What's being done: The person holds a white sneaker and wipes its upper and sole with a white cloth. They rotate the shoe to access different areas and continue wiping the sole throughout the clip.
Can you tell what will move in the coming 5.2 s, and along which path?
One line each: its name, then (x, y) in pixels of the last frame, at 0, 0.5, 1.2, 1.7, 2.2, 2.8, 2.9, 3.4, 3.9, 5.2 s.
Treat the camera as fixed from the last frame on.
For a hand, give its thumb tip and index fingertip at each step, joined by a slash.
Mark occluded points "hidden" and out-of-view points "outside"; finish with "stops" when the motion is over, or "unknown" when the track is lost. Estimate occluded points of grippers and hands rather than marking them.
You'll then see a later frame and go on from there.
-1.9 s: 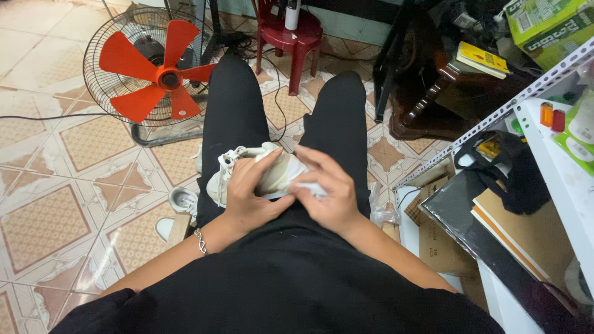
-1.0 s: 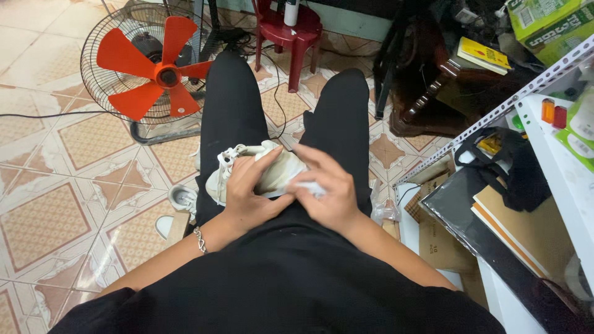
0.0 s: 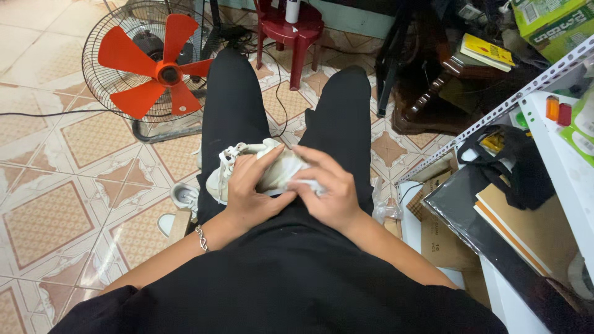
white cloth: (302, 177) (311, 169) (301, 187) (299, 184) (309, 173) (308, 166) (300, 187) (300, 184) (308, 170) (310, 163)
right hand: (286, 181)/(291, 179) (298, 169)/(302, 170) (281, 187)/(286, 184) (285, 186)/(287, 185) (296, 172)/(297, 173) (297, 170)/(300, 169) (283, 187)/(288, 185) (286, 183)/(288, 182) (297, 171)/(299, 171) (299, 166)/(302, 166)

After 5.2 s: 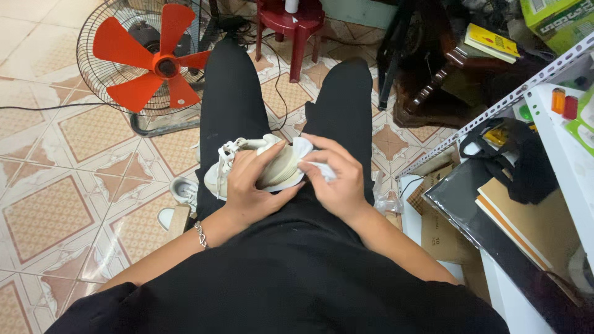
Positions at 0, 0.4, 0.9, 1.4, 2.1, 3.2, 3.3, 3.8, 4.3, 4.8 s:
white cloth: (311, 159) (310, 160) (309, 164) (307, 170) (310, 159) (301, 177) (310, 161) stops
right hand: (300, 161)/(304, 162) (298, 163)/(302, 162) (299, 165)/(300, 165) (290, 173)/(295, 171) (301, 162)/(304, 164) (285, 179)/(289, 177) (300, 165)/(303, 165) stops

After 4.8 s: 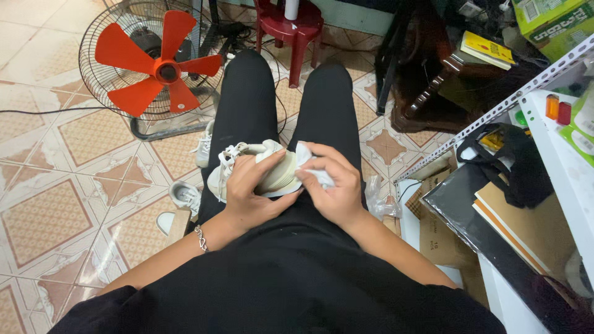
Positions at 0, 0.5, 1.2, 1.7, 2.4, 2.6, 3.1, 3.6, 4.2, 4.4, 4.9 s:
white sneaker with blue sole: (260, 170) (262, 171) (260, 170) (260, 171) (259, 169) (259, 170) (260, 170) (258, 171) (259, 171) (265, 169) (276, 168)
white cloth: (311, 166) (306, 177) (311, 165) (311, 167) (300, 183) (311, 167) (308, 167) (296, 181) (311, 165) (322, 152) (326, 155)
left hand: (296, 185)/(281, 154) (296, 185)/(280, 153) (295, 184)/(282, 153) (298, 185)/(282, 153) (294, 180)/(280, 153) (297, 183)/(281, 153) (298, 183)/(286, 153) (292, 184)/(286, 154) (295, 185)/(284, 154) (298, 188)/(284, 162) (292, 215)/(310, 213)
right hand: (296, 170)/(302, 168) (291, 179)/(295, 179) (299, 167)/(304, 167) (299, 170)/(303, 170) (284, 183)/(288, 181) (298, 169)/(300, 168) (294, 172)/(298, 169) (282, 189)/(286, 186) (299, 166)/(303, 167) (314, 152)/(318, 157) (313, 151)/(290, 159)

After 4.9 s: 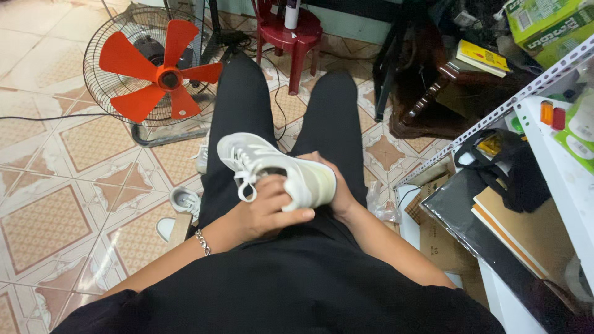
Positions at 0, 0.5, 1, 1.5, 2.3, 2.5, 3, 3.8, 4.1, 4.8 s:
white sneaker with blue sole: (277, 171) (306, 133) (306, 128) (299, 129) (306, 143) (292, 153) (306, 156) (306, 154) (279, 142) (303, 145)
left hand: (292, 216)/(310, 214) (302, 203)/(285, 190) (298, 197)/(282, 178) (301, 203)/(305, 189) (286, 187)/(253, 143) (289, 197)/(288, 152) (286, 200)/(282, 143) (287, 196)/(275, 153) (281, 181)/(258, 148) (286, 181)/(283, 156)
right hand: (313, 154)/(291, 162) (327, 167)/(327, 133) (317, 170)/(330, 132) (316, 173)/(319, 136) (338, 180)/(317, 152) (323, 178)/(304, 176) (309, 177)/(309, 159) (308, 178)/(306, 169) (314, 165)/(305, 165) (294, 190)/(289, 170)

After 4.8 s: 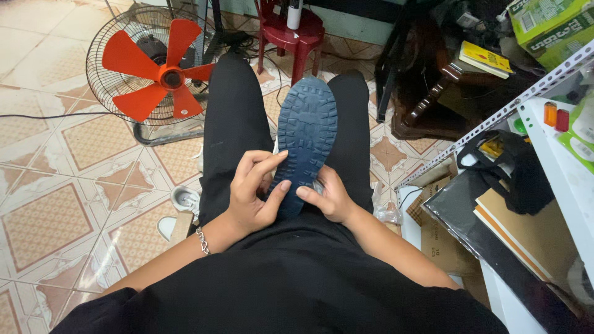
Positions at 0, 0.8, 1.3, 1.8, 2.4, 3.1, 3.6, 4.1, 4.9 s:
left hand: (288, 179)/(285, 155) (299, 184)/(279, 133) (290, 182)/(279, 132) (294, 183)/(277, 130) (293, 186)/(277, 134) (301, 192)/(276, 135) (295, 192)/(275, 136) stops
right hand: (296, 189)/(290, 169) (295, 190)/(296, 181) (302, 177)/(295, 177) (303, 177)/(296, 178) (305, 177)/(297, 177) (310, 181)/(301, 165) (304, 184)/(302, 172) (306, 182)/(300, 170) (302, 180)/(296, 168)

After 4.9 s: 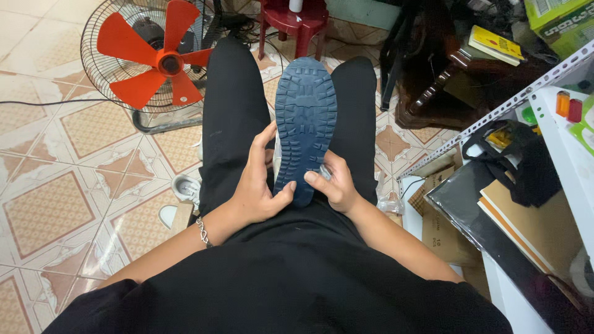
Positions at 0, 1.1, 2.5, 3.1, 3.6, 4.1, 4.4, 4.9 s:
white sneaker with blue sole: (303, 129) (305, 128) (303, 130) (303, 130) (301, 130) (302, 140) (290, 145) (270, 131)
white cloth: (325, 172) (326, 172) (323, 172) (323, 173) (322, 173) (328, 158) (331, 149) (337, 135)
left hand: (294, 181)/(274, 123) (296, 182)/(276, 123) (292, 180)/(277, 122) (287, 181)/(276, 120) (285, 180)/(273, 118) (292, 177)/(270, 115) (281, 156)/(286, 149) (268, 146)/(262, 119)
right hand: (304, 172)/(297, 159) (304, 171)/(301, 164) (300, 172)/(298, 161) (300, 173)/(299, 164) (298, 173)/(296, 161) (307, 162)/(302, 166) (306, 171)/(292, 166) (337, 132)/(346, 126)

